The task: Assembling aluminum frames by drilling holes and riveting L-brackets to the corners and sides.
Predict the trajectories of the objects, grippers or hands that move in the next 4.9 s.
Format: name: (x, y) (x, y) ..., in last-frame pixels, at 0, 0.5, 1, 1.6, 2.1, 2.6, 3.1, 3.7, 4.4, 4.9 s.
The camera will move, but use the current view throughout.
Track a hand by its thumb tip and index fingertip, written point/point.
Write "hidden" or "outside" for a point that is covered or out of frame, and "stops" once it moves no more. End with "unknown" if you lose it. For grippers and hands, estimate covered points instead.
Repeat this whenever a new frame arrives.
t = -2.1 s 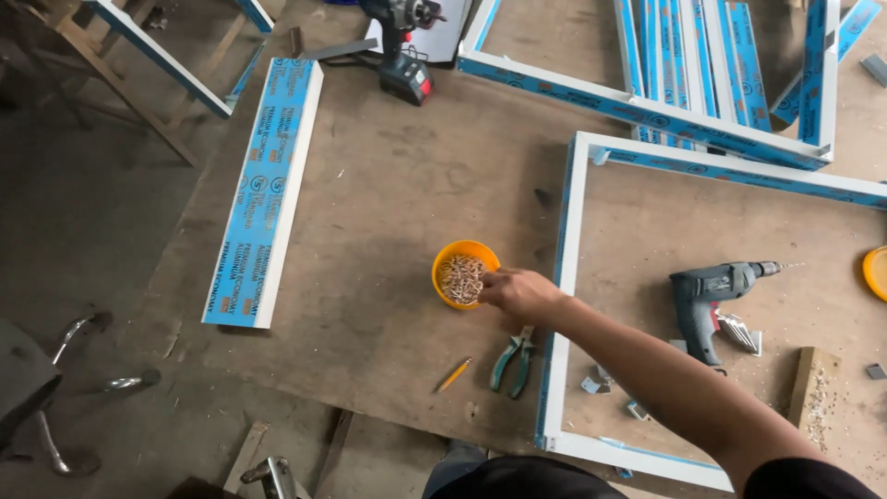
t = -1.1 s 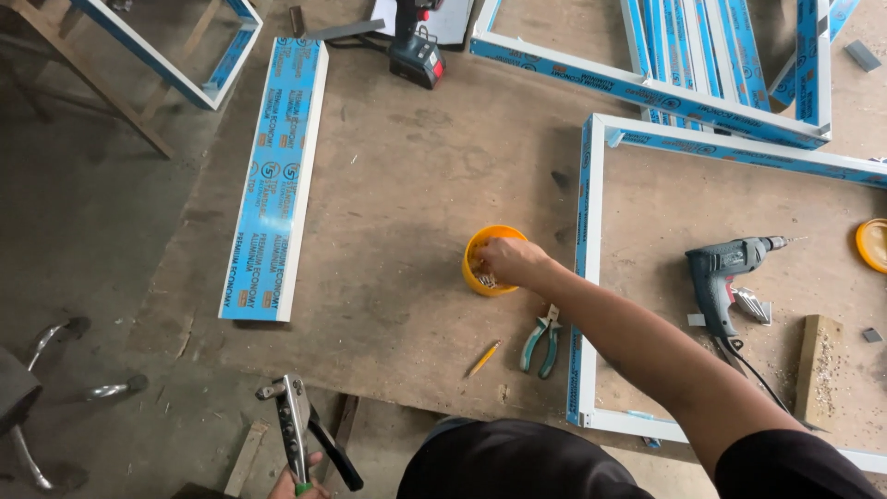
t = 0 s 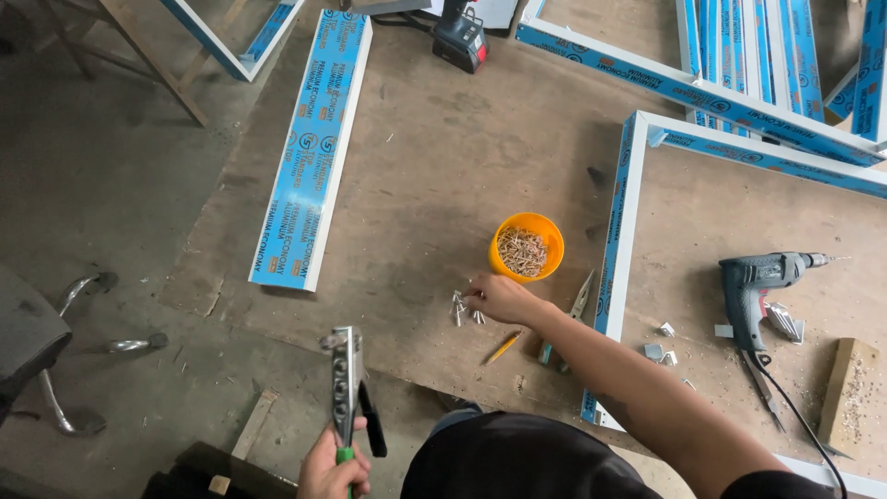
hand rivet gun with green and black handles: (345, 392) (428, 366) (559, 395) (495, 452) (491, 415) (475, 381) (488, 382) (844, 412) outside outside
single silver blind rivet: hidden hidden (599, 302) (543, 306) (505, 308) (506, 328) (634, 330) (856, 335) outside outside
left hand: (362, 470)/(366, 423) (420, 443)/(434, 410) (542, 484)/(549, 448) outside/(506, 498) outside/(489, 466) (452, 451)/(462, 433) (462, 450)/(475, 430) (777, 487)/(823, 428) (658, 383)/(668, 377) (563, 329)/(563, 326)
right hand: (466, 300)/(467, 301) (507, 311)/(499, 301) (616, 301)/(598, 296) (522, 322)/(511, 304) (511, 312)/(513, 313) (510, 330)/(506, 328) (524, 353)/(525, 323) outside/(780, 431) outside outside

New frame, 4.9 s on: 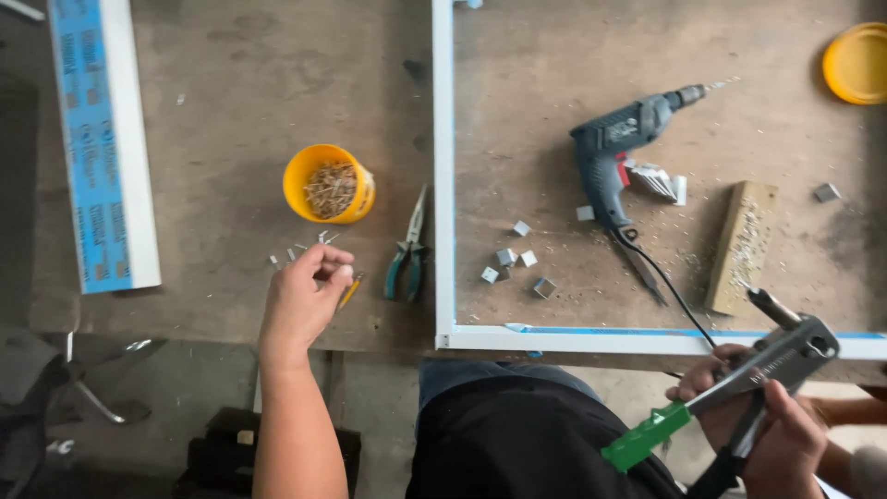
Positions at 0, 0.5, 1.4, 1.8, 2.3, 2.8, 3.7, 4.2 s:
hand rivet gun with green and black handles: (739, 388) (680, 370) (771, 451) (731, 422) (545, 390) (528, 391) (505, 393) (508, 397)
single silver blind rivet: (744, 286) (672, 268) (838, 363) (775, 327) (576, 337) (466, 343) (449, 349) (456, 349)
left hand: (343, 272)/(350, 267) (303, 298)/(307, 298) (415, 335)/(422, 298) (409, 357)/(412, 324) (438, 364)/(440, 329) (448, 357)/(445, 328) (441, 353)/(441, 333) (441, 354)/(440, 338)
right hand: (775, 387)/(721, 354) (712, 392)/(659, 335) (755, 461)/(761, 410) (716, 435)/(727, 386) (521, 414)/(532, 403) (510, 412)/(518, 409) (489, 414)/(495, 412) (492, 418)/(502, 402)

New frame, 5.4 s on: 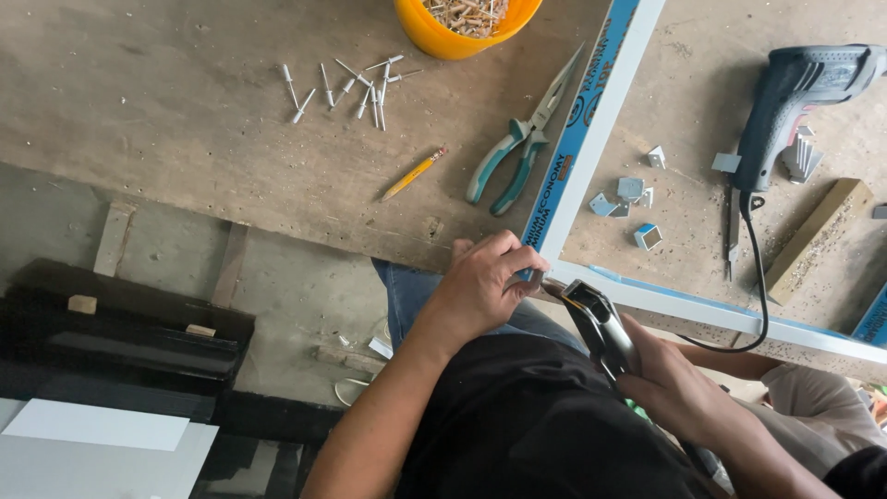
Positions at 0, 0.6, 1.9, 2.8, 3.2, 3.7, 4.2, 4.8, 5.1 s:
hand rivet gun with green and black handles: (617, 344) (612, 332) (627, 339) (622, 342) (709, 351) (751, 336) (659, 356) (639, 354) (634, 354)
single silver blind rivet: hidden hidden hidden hidden hidden hidden (580, 271) (553, 275) (549, 279)
left hand: (531, 289)/(541, 273) (533, 292)/(551, 240) (524, 289)/(546, 253) (552, 291)/(545, 268) (542, 286)/(548, 272) (546, 286)/(549, 270) (538, 284)/(545, 273) stops
right hand: (624, 385)/(596, 333) (593, 352)/(612, 348) (634, 368)/(622, 351) (625, 376)/(605, 304) (705, 391)/(682, 316) (733, 354)/(728, 327) (662, 395)/(649, 368) (641, 393)/(620, 367) (630, 391)/(617, 368)

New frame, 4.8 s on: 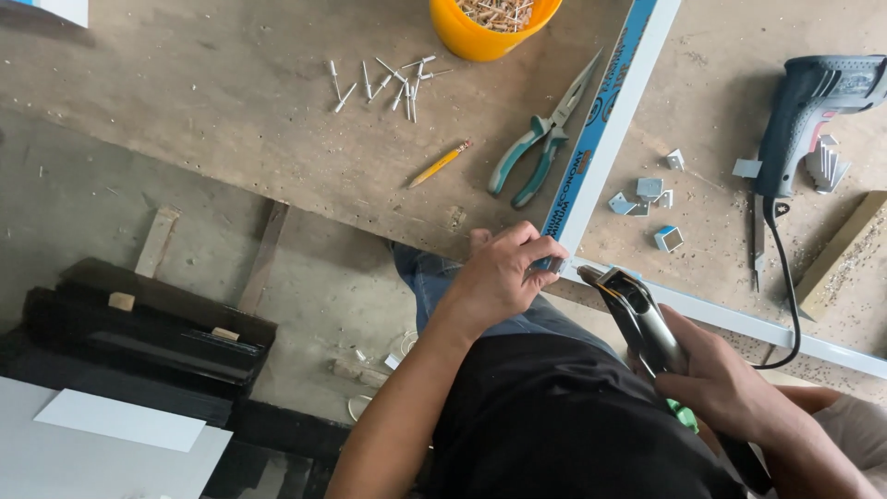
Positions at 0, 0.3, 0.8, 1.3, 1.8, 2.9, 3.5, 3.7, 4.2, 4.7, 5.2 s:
hand rivet gun with green and black handles: (658, 347) (653, 346) (645, 347) (647, 338) (644, 335) (631, 316) (634, 308) (632, 308) (634, 312) (638, 331) (647, 325)
right hand: (660, 385)/(639, 359) (649, 383)/(636, 360) (647, 382)/(611, 322) (646, 374)/(633, 348) (640, 368)/(632, 343) (601, 328)/(630, 338) (604, 322)/(632, 339) (603, 322)/(630, 338) (591, 326)/(628, 333) (639, 373)/(643, 353) (643, 351)/(649, 349)

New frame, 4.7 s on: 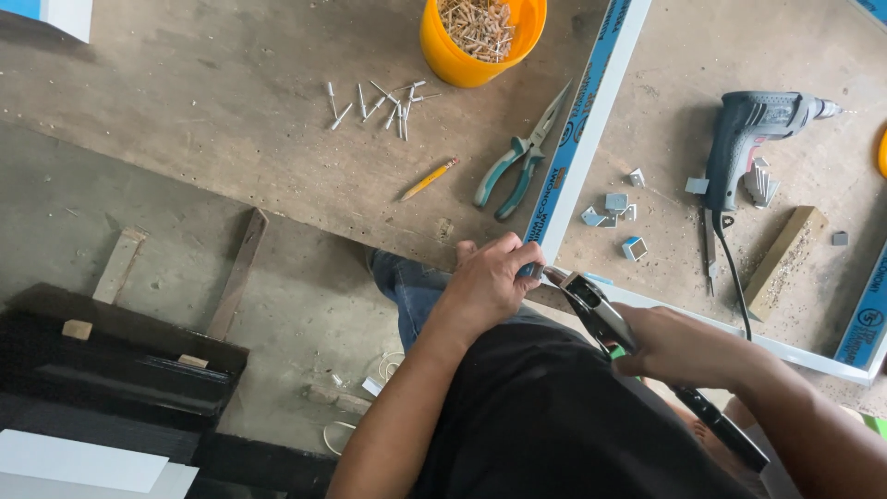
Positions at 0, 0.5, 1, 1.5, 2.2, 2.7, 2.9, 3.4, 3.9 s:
hand rivet gun with green and black handles: (613, 330) (619, 325) (612, 319) (605, 313) (618, 323) (617, 325) (624, 322) (619, 319) (609, 321)
right hand: (615, 369)/(618, 349) (617, 350)/(622, 348) (583, 335)/(609, 341) (581, 325)/(607, 339) (628, 359)/(612, 349) (599, 350)/(612, 335) (629, 358)/(620, 350) (617, 354)/(626, 347) (584, 338)/(595, 337)

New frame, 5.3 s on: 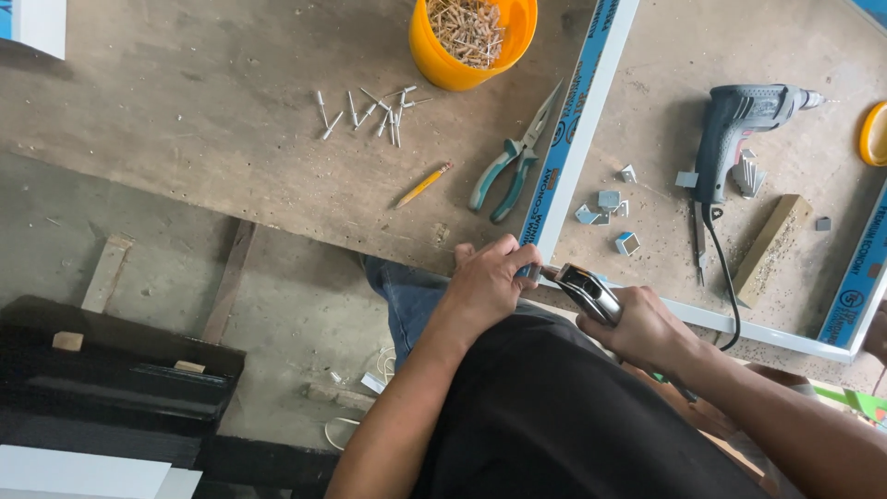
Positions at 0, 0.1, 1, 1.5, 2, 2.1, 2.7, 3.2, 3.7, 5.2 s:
hand rivet gun with green and black handles: (604, 308) (604, 308) (639, 300) (677, 245) (684, 254) stops
gray corded electric drill: (737, 115) (737, 115) (737, 115) (737, 115) (737, 115) (737, 115) (737, 115) (737, 115) (737, 115) (843, 133)
left hand: (534, 279)/(536, 270) (534, 277)/(536, 270) (536, 283)/(536, 267) (540, 285)/(535, 258) (487, 244)/(487, 225) (486, 244)/(485, 223) (484, 247)/(483, 226) (502, 231)/(518, 232) (530, 268)/(554, 270) (538, 263)/(549, 269)
right hand: (581, 325)/(604, 335) (581, 327)/(603, 337) (606, 313)/(631, 335) (656, 250)/(681, 237) (533, 284)/(546, 261) (531, 284)/(541, 264) (534, 283)/(534, 266) (638, 258)/(668, 215) (727, 206)/(779, 188) (806, 143)/outside

